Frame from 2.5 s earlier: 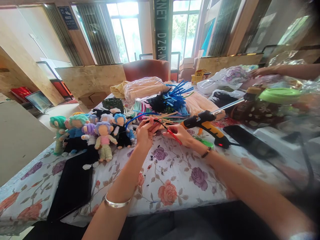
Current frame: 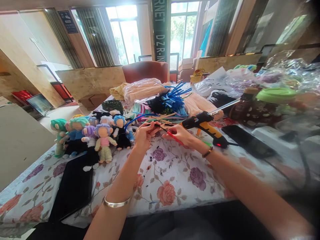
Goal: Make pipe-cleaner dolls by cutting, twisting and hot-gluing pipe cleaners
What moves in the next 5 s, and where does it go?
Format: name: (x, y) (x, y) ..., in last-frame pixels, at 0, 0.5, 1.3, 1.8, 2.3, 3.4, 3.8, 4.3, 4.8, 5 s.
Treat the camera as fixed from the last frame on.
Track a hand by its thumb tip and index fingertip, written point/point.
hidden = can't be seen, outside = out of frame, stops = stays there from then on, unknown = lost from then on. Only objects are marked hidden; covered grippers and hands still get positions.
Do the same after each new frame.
red-handled scissors: (170, 133) (171, 134) (167, 143) stops
unfinished beige doll with black hair: hidden hidden (160, 128) hidden hidden hidden hidden (156, 130) (155, 125) (154, 125)
short black pipe cleaner piece: (157, 125) (158, 126) (155, 125) (163, 126) (164, 127) (165, 128) (167, 123) (168, 124) stops
left hand: (155, 122)/(154, 124) (157, 123)/(155, 124) (155, 121)/(152, 123) (162, 125)/(160, 124) (164, 125)/(162, 124) (166, 128)/(164, 131) (163, 123)/(162, 121) (157, 136)/(152, 127) (157, 130)/(152, 122) (156, 129)/(150, 121)
right hand: (161, 136)/(174, 137) (162, 137)/(174, 137) (168, 145)/(170, 145) (164, 126)/(162, 132) (165, 125)/(165, 130) (169, 123)/(170, 125) (169, 120)/(171, 122) (170, 135)/(166, 134) (168, 127)/(166, 125) (161, 127)/(161, 125)

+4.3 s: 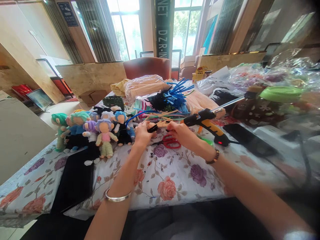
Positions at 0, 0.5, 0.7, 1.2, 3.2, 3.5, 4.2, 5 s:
unfinished beige doll with black hair: (157, 126) (156, 121) (155, 121) (144, 116) (148, 112) (152, 114) (163, 117) (158, 114)
left hand: (158, 133)/(153, 124) (158, 126)/(153, 118) (158, 125)/(151, 118) (147, 118)/(137, 113) (150, 116)/(140, 113) unknown
right hand: (171, 131)/(167, 131) (169, 124)/(167, 121) (162, 124)/(162, 122) (166, 123)/(165, 125) (169, 147)/(165, 148) (171, 143)/(168, 143) (202, 129)/(216, 130) (199, 124)/(197, 126)

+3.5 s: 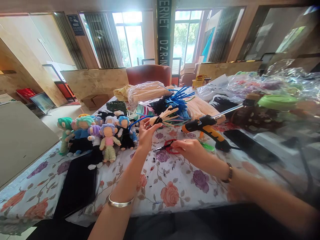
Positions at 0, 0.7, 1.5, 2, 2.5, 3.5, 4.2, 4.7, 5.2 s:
unfinished beige doll with black hair: (156, 119) (167, 122) (161, 119) (163, 120) stops
right hand: (174, 147)/(170, 148) (204, 135)/(217, 136) (201, 130)/(199, 131) (190, 131)/(192, 136) (189, 133)/(193, 138) (189, 133)/(194, 137) (189, 133)/(195, 136) (189, 133)/(196, 136) (191, 133)/(197, 134)

